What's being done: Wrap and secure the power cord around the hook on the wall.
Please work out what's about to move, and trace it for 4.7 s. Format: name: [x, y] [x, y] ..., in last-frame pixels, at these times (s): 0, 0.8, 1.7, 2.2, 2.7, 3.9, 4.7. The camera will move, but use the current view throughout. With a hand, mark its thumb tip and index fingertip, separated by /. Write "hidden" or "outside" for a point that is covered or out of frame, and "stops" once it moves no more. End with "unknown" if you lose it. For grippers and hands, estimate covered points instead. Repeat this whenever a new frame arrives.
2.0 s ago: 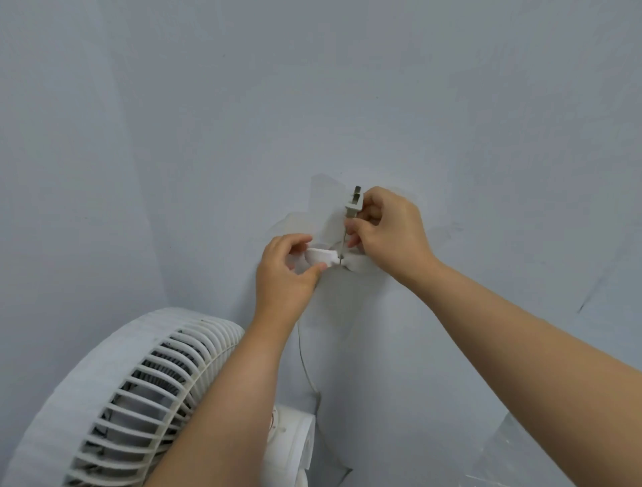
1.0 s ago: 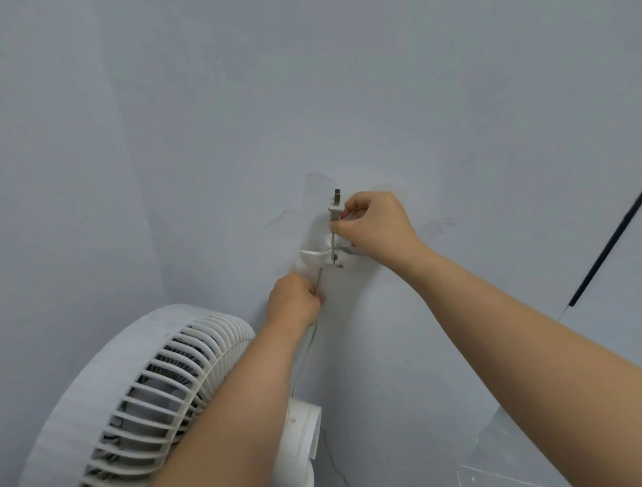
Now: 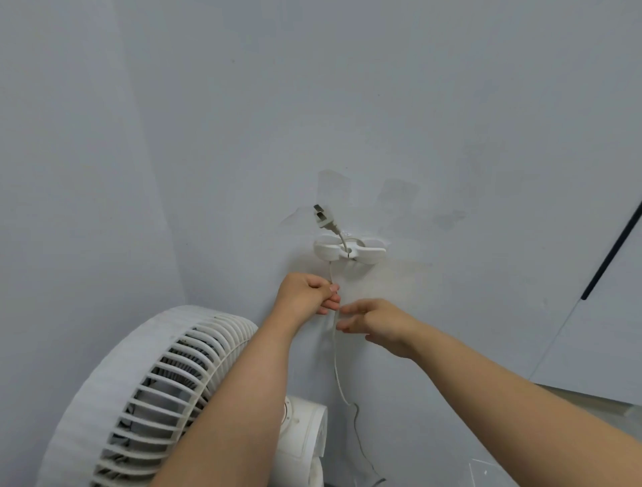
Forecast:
grey-white power cord with plug: [334, 326] [377, 334] [329, 331] [363, 330] [429, 333] [415, 294] [332, 329]
left hand: [336, 286]/[340, 296] [315, 249]/[298, 203] [323, 265]/[326, 212] [326, 268]/[324, 209] [335, 244]/[323, 219] [304, 240]/[317, 219] [223, 268]/[223, 250]
right hand: [343, 330]/[339, 314] [370, 313]/[367, 329] [337, 294]/[333, 285] [362, 283]/[364, 295] [415, 274]/[413, 267] [391, 198]/[383, 197] [300, 212]/[293, 228]

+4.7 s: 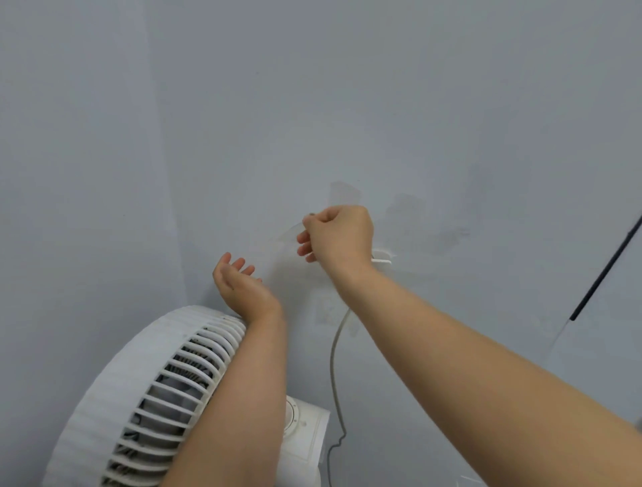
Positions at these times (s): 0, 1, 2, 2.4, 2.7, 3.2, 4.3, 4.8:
grey-white power cord with plug: [337, 336] [383, 376] [421, 316] [398, 298] [367, 303] [332, 331] [410, 374] [467, 325]
left hand: [231, 271]/[231, 253] [254, 271]/[262, 255] [286, 276]/[299, 265] [265, 274]/[273, 254] [250, 275]/[256, 254] [234, 277]/[242, 255] [261, 267]/[269, 258] [292, 253]/[298, 252]
right hand: [312, 220]/[304, 236] [362, 315]/[349, 303] [406, 225]/[406, 242] [364, 191]/[363, 208] [334, 201]/[322, 210] [305, 224]/[302, 240] [364, 323]/[357, 327] [408, 264]/[415, 277]

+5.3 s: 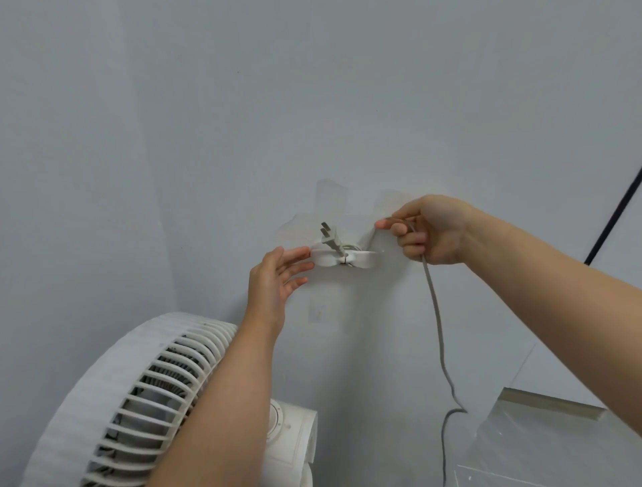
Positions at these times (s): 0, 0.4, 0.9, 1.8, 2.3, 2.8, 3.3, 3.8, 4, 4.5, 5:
grey-white power cord with plug: [433, 296] [423, 285] [393, 281] [328, 358] [356, 367] [425, 353] [432, 300] [416, 296] [404, 292] [358, 323] [338, 343]
left hand: [282, 248]/[308, 249] [277, 248]/[304, 248] [266, 248]/[289, 242] [233, 259]/[240, 246] [235, 258]/[244, 246] [257, 255]/[269, 245] [244, 260]/[252, 249] [240, 262]/[248, 250] [235, 263]/[244, 252] [217, 269]/[224, 255] [217, 271]/[225, 255]
right hand: [392, 222]/[380, 228] [374, 202]/[363, 207] [321, 190]/[322, 201] [282, 255]/[275, 273] [304, 283]/[302, 296] [364, 289]/[380, 310] [394, 231]/[401, 246] [382, 223]/[378, 236] [356, 197]/[350, 215] [296, 204]/[290, 231] [292, 270]/[287, 268]

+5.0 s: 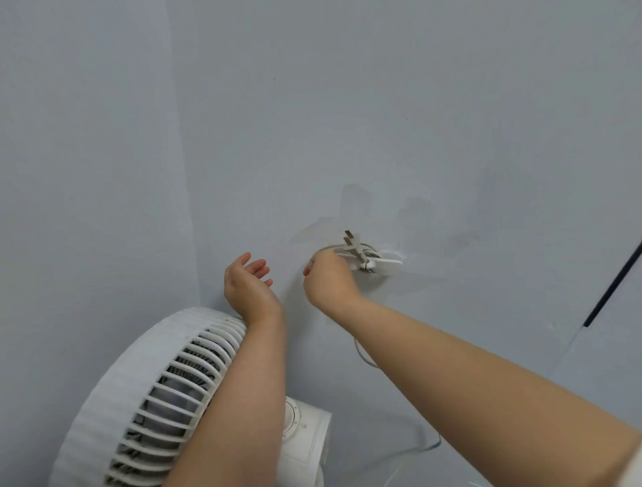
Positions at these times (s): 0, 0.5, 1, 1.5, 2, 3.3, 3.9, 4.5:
grey-white power cord with plug: [357, 346] [333, 275] [440, 359] [483, 336] [504, 341] [366, 248] [363, 253] [461, 351]
left hand: [243, 269]/[250, 254] [251, 266]/[259, 253] [264, 262]/[278, 253] [267, 262]/[282, 254] [269, 261]/[285, 254] [253, 268]/[263, 255] [256, 266]/[266, 255] [264, 264]/[276, 255]
right hand: [315, 271]/[309, 270] [338, 297]/[331, 298] [393, 301]/[385, 311] [420, 274]/[415, 282] [402, 238]/[413, 242] [321, 266]/[312, 266] [345, 296]/[337, 295] [405, 295]/[401, 303]

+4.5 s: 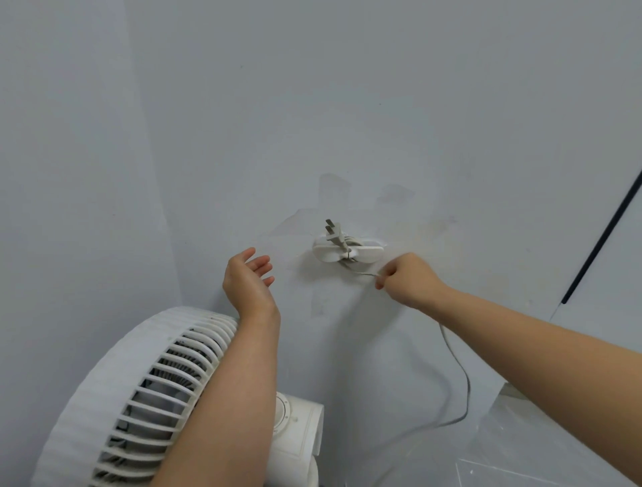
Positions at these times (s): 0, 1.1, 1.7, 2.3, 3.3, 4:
grey-white power cord with plug: [443, 334] [449, 276] [433, 374] [348, 243] stops
left hand: [243, 259]/[256, 250] [251, 261]/[262, 250] [247, 262]/[258, 251] [216, 268]/[237, 251] [214, 271]/[226, 253] [230, 264]/[247, 250]
right hand: [387, 282]/[384, 291] [372, 202]/[366, 209] [311, 210]/[304, 233] [309, 255]/[296, 259] [299, 263]/[288, 272] [351, 299]/[339, 297]

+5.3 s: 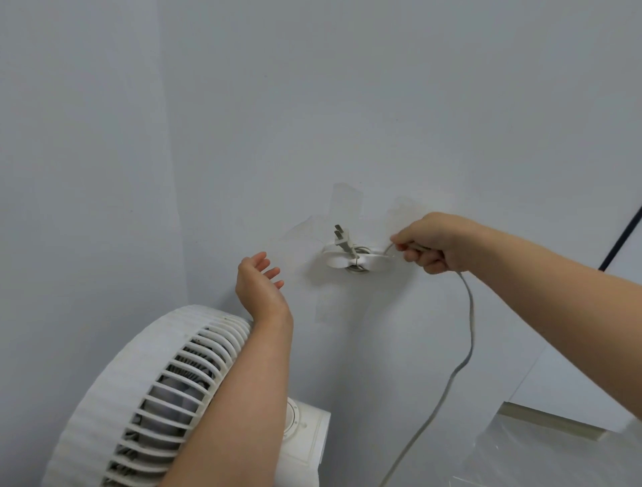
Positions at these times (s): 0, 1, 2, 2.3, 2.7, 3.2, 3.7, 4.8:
grey-white power cord with plug: [470, 296] [414, 279] [355, 248] [355, 250] [356, 252] [357, 278] [375, 278] [446, 312]
left hand: [249, 263]/[267, 253] [248, 263]/[263, 252] [226, 267]/[239, 251] [230, 266]/[243, 250] [240, 263]/[256, 249] [249, 260]/[267, 250] [252, 261]/[270, 251] [328, 266]/[333, 260]
right hand: [393, 240]/[402, 247] [362, 187]/[364, 201] [316, 273]/[327, 249] [321, 287]/[316, 278] [346, 301]/[338, 296] [375, 293]/[375, 299] [399, 287]/[394, 294] [416, 262]/[386, 260]

